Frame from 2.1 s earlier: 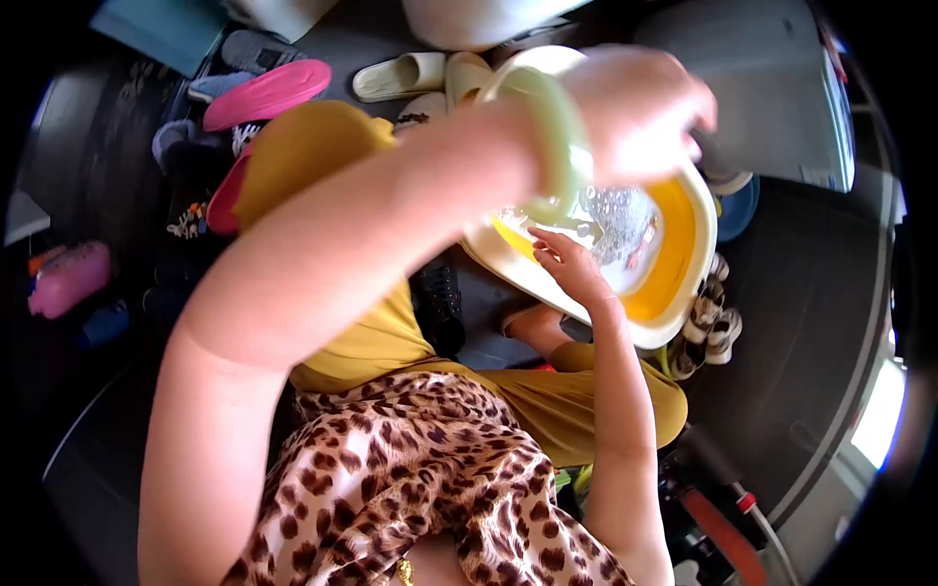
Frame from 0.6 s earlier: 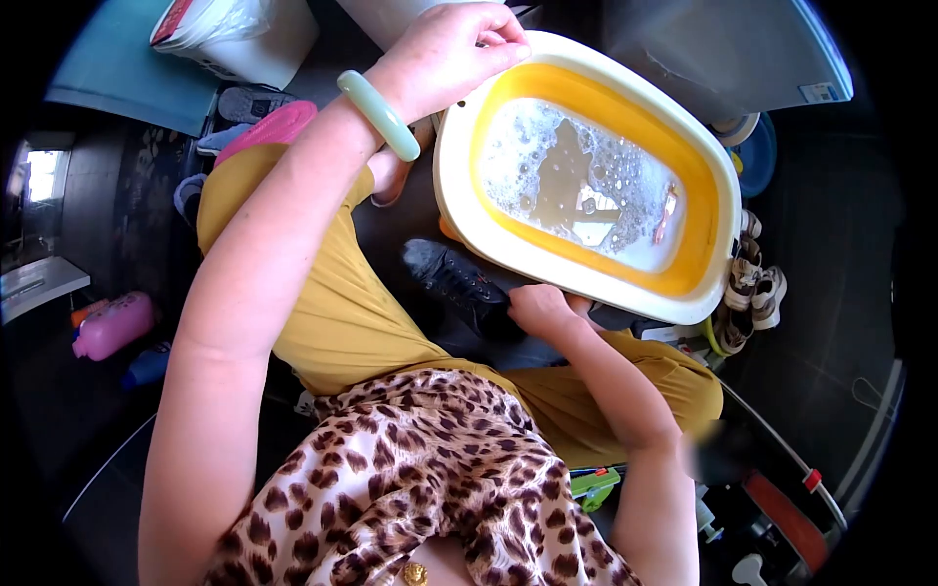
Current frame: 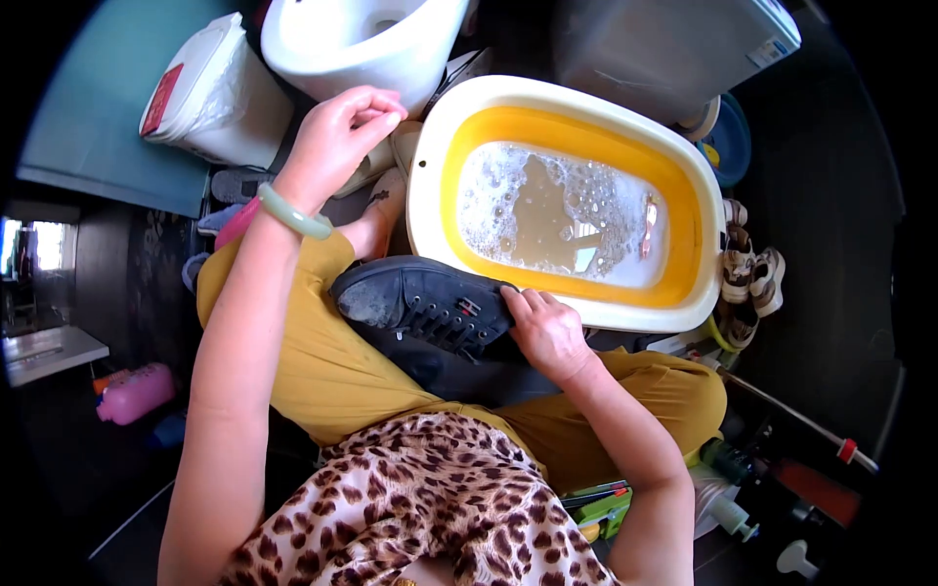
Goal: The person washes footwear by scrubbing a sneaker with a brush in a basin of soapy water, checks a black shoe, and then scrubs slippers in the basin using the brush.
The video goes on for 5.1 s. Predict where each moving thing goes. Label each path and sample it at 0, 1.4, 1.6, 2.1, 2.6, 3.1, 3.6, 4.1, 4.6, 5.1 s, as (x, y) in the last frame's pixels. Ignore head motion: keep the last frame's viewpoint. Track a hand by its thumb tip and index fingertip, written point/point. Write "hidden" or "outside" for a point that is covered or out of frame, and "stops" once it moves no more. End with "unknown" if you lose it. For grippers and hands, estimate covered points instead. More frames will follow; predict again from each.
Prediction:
black lace-up shoe: (422, 302) (492, 255) (512, 251) (526, 261) (506, 259) (480, 248) (488, 261) (490, 273) (492, 272) (471, 285)
left hand: (382, 95)/(387, 94) (469, 256)/(475, 177) (482, 257)/(482, 172) (499, 264)/(498, 178) (488, 251)/(489, 187) (471, 183)/(478, 192) (468, 187)/(488, 213) (470, 197)/(486, 222) (483, 211)/(496, 217) (475, 242)/(486, 222)
right hand: (501, 303)/(500, 275) (577, 252)/(587, 212) (523, 251)/(521, 229) (528, 232)/(518, 226) (520, 255)/(520, 229) (542, 239)/(537, 218) (557, 235)/(565, 201) (537, 256)/(540, 217) (528, 265)/(525, 230) (500, 269)/(494, 268)

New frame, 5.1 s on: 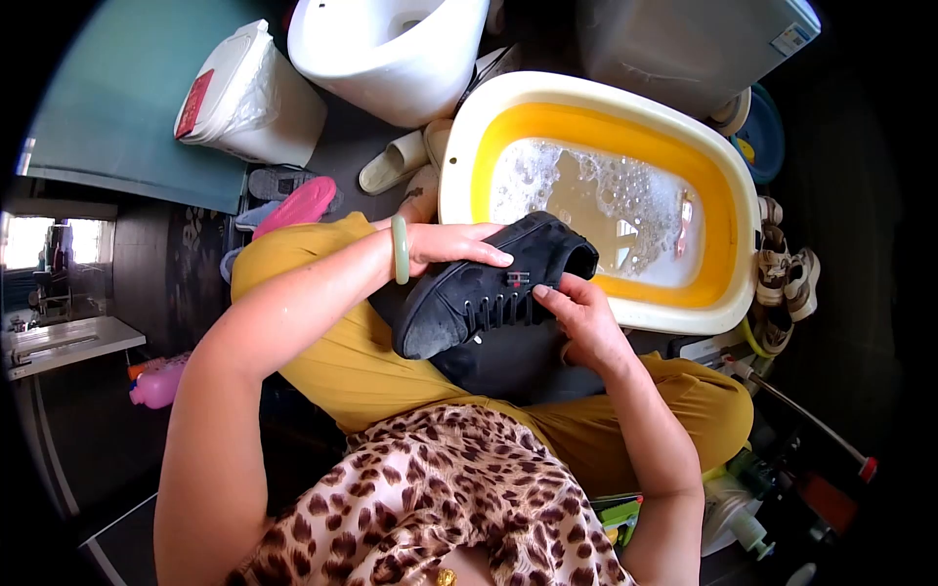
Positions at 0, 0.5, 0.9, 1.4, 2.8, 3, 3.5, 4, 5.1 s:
black lace-up shoe: (491, 284) (498, 341) (521, 327) hidden hidden hidden hidden hidden hidden
pink slipper with white badge: hidden hidden hidden (279, 272) (276, 249) (265, 227) (565, 11) (584, 192) (629, 191)
left hand: (498, 241)/(513, 221) (496, 152)/(511, 141) (491, 126)/(510, 118) (535, 115)/(534, 99) (262, 242)/(258, 220) (252, 210)/(248, 190) outside (558, 170)/(562, 148) (599, 155)/(602, 164)
right hand: (524, 268)/(519, 266) (530, 315)/(533, 331) (532, 306)/(535, 320) (514, 306)/(514, 300) (518, 300)/(523, 290) (518, 282)/(524, 272) (694, 220)/(688, 209) (676, 222)/(684, 211) (675, 214)/(677, 207)

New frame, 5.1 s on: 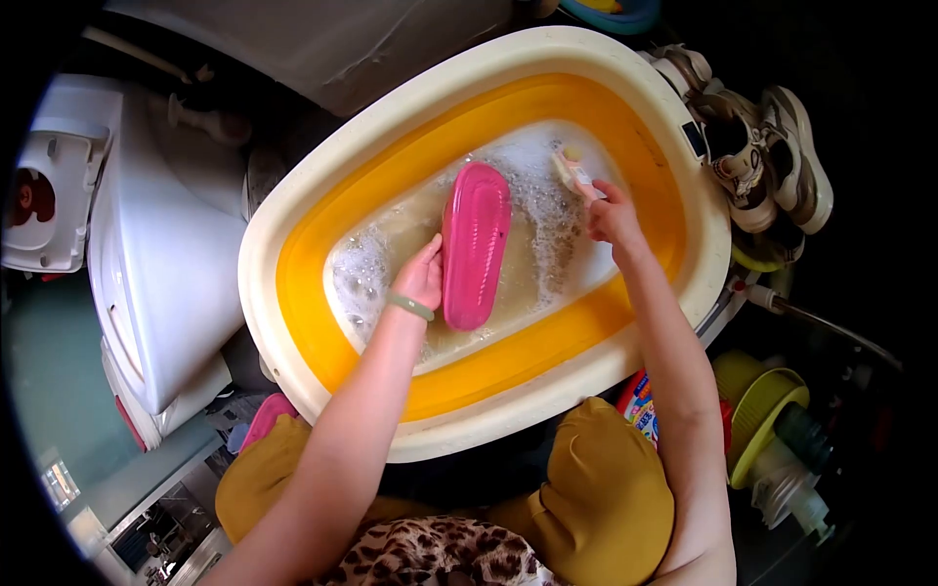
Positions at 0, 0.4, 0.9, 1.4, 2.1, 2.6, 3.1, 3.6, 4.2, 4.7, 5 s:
pink slipper with white badge: (475, 245) (490, 262) (482, 216) (495, 201) (485, 232) (520, 205) (543, 198) (501, 214) (541, 172) (531, 177) (525, 174)
pink slipper with cartoon eyes: (267, 420) (267, 420) (268, 412) (240, 414) (398, 268) (400, 281) (395, 256) (397, 256) (396, 265) (410, 270) (410, 264)
pink-handled scrub brush: (577, 174) (475, 211) (402, 229) (404, 230) (435, 283) (521, 246) (586, 155) (530, 185) stops
left hand: (422, 210)/(439, 208) (313, 255)/(320, 244) (243, 419)/(234, 410) (243, 444)/(230, 441) (365, 277)/(373, 264) (416, 268)/(374, 221) (413, 261)/(359, 216) (408, 268)/(361, 220) (408, 282)/(358, 231) (425, 280)/(375, 240) (426, 267)/(373, 234)
right hand: (577, 181)/(580, 160) (477, 227)/(494, 182) (460, 225)/(430, 184) (482, 227)/(449, 188) (502, 271)/(476, 232) (551, 255)/(541, 246) (578, 168)/(585, 136) (527, 191)/(525, 164) (564, 198)/(556, 161) (524, 203)/(506, 149) (529, 185)/(497, 141)

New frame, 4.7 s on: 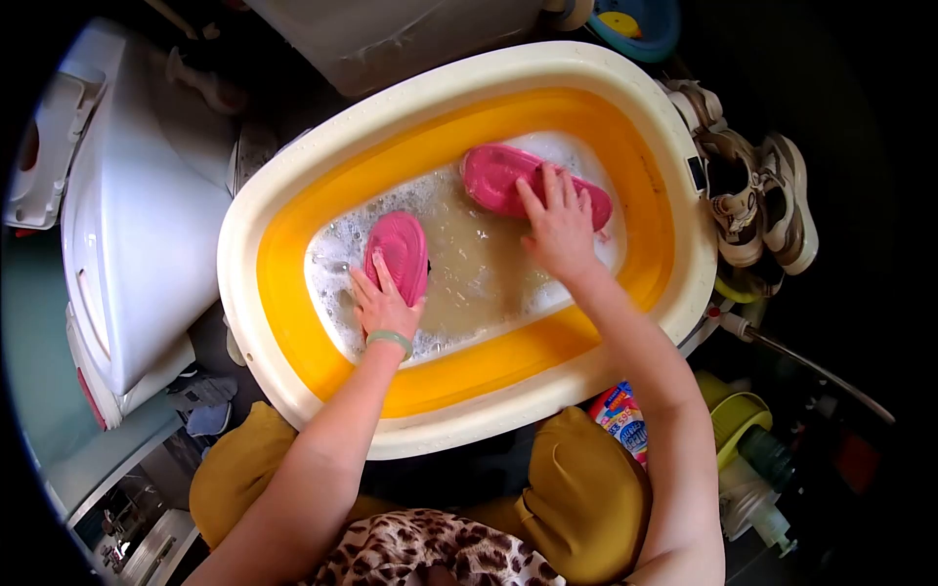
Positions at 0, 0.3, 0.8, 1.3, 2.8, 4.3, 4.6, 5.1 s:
pink slipper with white badge: (533, 188) (526, 184) (467, 286) (509, 218) (443, 240) (449, 263) stops
pink slipper with cartoon eyes: (394, 265) (394, 259) (347, 273) (435, 260) (370, 262) stops
pink-handled scrub brush: (562, 203) (562, 203) (562, 203) (562, 203) (608, 202) (455, 264) (450, 238) (455, 268)
left hand: (407, 277)/(362, 231) (410, 264)/(360, 224) (374, 271)/(317, 237) (438, 270)/(424, 211) (440, 214)/(439, 217) (407, 213)/(441, 197) stops
right hand: (520, 211)/(512, 157) (526, 195)/(503, 146) (470, 294)/(448, 234) (505, 239)/(510, 180) (572, 227)/(559, 200) (469, 276)/(450, 247) (469, 265)/(449, 239) (462, 280)/(445, 250)

